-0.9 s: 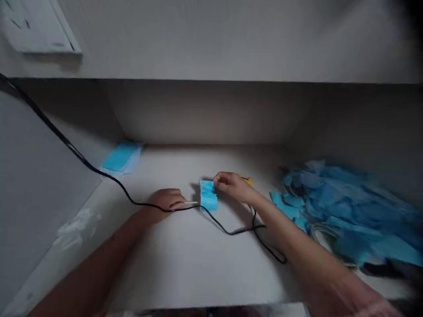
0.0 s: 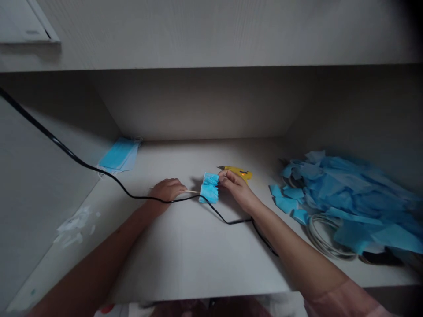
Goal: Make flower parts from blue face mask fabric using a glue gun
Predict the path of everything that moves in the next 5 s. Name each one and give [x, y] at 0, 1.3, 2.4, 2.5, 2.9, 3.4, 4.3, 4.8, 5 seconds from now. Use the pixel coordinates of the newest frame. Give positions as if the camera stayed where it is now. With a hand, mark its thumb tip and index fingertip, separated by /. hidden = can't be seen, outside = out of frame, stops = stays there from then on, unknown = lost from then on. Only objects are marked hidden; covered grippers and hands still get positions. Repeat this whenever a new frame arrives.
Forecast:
blue fabric flower on a wooden stick: [209, 191] [225, 184] [220, 185] [219, 185] [212, 193] [212, 193] [215, 190] [213, 192] [212, 193]
left hand: [185, 189]/[186, 192] [199, 184]/[199, 184] [196, 183]/[196, 185] [195, 183]/[196, 185] [193, 186]/[192, 191] [198, 190]/[202, 187] [199, 188]/[208, 185] stops
right hand: [218, 177]/[220, 180] [236, 168]/[237, 171] [229, 173]/[229, 175] [228, 174]/[228, 176] [221, 180]/[220, 181] [221, 181]/[214, 180] [222, 178]/[214, 179] [220, 180]/[212, 181] [219, 183]/[210, 183]

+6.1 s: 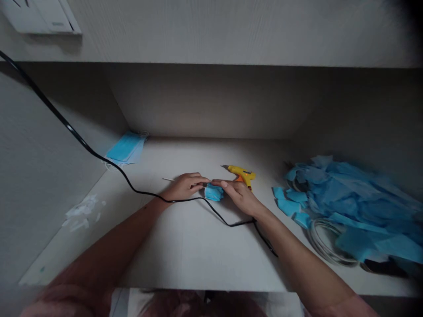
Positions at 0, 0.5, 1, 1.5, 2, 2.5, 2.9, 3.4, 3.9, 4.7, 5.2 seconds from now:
blue fabric flower on a wooden stick: [213, 192] [212, 185] [212, 182] [214, 183] [214, 186] [215, 191] [215, 186] [205, 170] stops
left hand: [202, 186]/[210, 182] [200, 181]/[208, 180] [200, 179]/[207, 178] [201, 181]/[210, 179] [202, 182]/[211, 180] [204, 185]/[212, 185] [203, 182]/[209, 184] [196, 173]/[197, 161] [196, 175]/[198, 162] [195, 172]/[196, 159] [199, 173]/[198, 159]
right hand: [221, 183]/[209, 182] [227, 173]/[226, 171] [240, 169]/[239, 182] [224, 179]/[219, 172] [225, 185]/[216, 173] [224, 187]/[218, 186] [227, 182]/[217, 173] [229, 176]/[227, 172] [241, 169]/[238, 182] [251, 163]/[246, 162] [239, 173]/[241, 155]

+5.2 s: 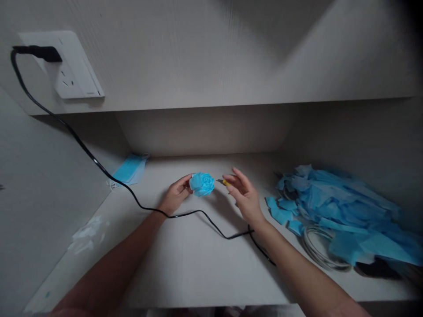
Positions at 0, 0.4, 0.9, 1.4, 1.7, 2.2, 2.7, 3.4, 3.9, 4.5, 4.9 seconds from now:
blue fabric flower on a wooden stick: [202, 184] [217, 200] [219, 203] [214, 195] [209, 190] [209, 193] [208, 193] [209, 193] [219, 197] [215, 201] [230, 186]
left hand: [194, 188]/[194, 176] [207, 199]/[205, 194] [205, 200]/[203, 199] [201, 195]/[200, 196] [197, 190]/[198, 192] [192, 189]/[196, 190] [192, 188]/[195, 190] [198, 193]/[199, 196] [200, 192]/[204, 186] [208, 200]/[207, 197] [206, 199]/[207, 186]
right hand: [228, 186]/[229, 170] [208, 217]/[228, 171] [211, 205]/[225, 175] [212, 216]/[235, 171] [228, 200]/[239, 169] [225, 193]/[225, 174] [224, 193]/[220, 176] [215, 220]/[231, 169] [210, 205]/[229, 169] [205, 210]/[219, 174] [222, 192]/[241, 163]

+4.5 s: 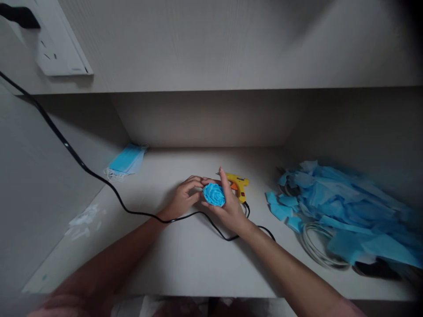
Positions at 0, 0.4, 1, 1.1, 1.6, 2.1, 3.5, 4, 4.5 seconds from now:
blue fabric flower on a wooden stick: [213, 195] [230, 179] [230, 167] [231, 169] [232, 178] [221, 172] [212, 195] [200, 176] [198, 174]
left hand: [206, 193]/[205, 190] [204, 191]/[206, 178] [201, 189]/[205, 191] [201, 189]/[205, 192] [205, 193]/[206, 190] [201, 186]/[201, 189] [204, 194]/[205, 191] [193, 182]/[194, 182] [190, 180]/[192, 180]
right hand: [203, 203]/[219, 167] [221, 185]/[244, 156] [251, 171]/[257, 153] [247, 173]/[254, 153] [228, 177]/[245, 157] [231, 185]/[246, 154] [208, 206]/[231, 168] [219, 193]/[233, 160] [222, 182]/[224, 188]

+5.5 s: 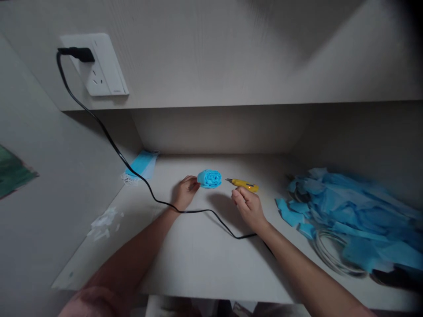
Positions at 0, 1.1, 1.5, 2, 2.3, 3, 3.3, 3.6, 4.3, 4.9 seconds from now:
blue fabric flower on a wooden stick: [210, 179] [216, 182] [216, 178] [216, 173] [214, 176] [213, 186] [215, 194] [225, 191] [228, 183] [222, 184]
left hand: [199, 183]/[201, 185] [203, 184]/[204, 186] [202, 183]/[204, 185] [203, 182]/[205, 183] [203, 183]/[205, 184] [203, 187]/[207, 188] [206, 191]/[209, 189] [209, 190]/[211, 192] [207, 189]/[211, 190] [204, 186]/[209, 189]

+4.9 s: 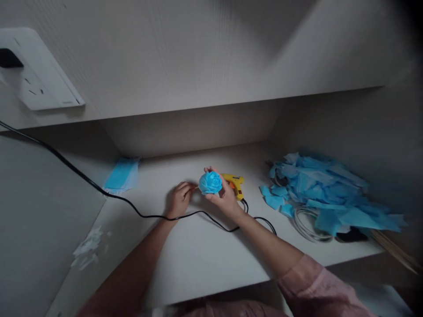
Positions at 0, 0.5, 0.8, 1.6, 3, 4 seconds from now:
blue fabric flower on a wooden stick: [210, 183] [205, 188] [204, 192] [206, 197] [198, 189] [179, 128]
left hand: [193, 188]/[198, 189] [192, 188]/[195, 188] [192, 190]/[197, 190] [195, 191]/[199, 190] [192, 190]/[194, 186] [179, 140]/[183, 140]
right hand: [205, 196]/[210, 168] [203, 207]/[212, 167] [198, 207]/[200, 174] [198, 213]/[202, 175] [198, 205]/[207, 171] [210, 187]/[208, 172]

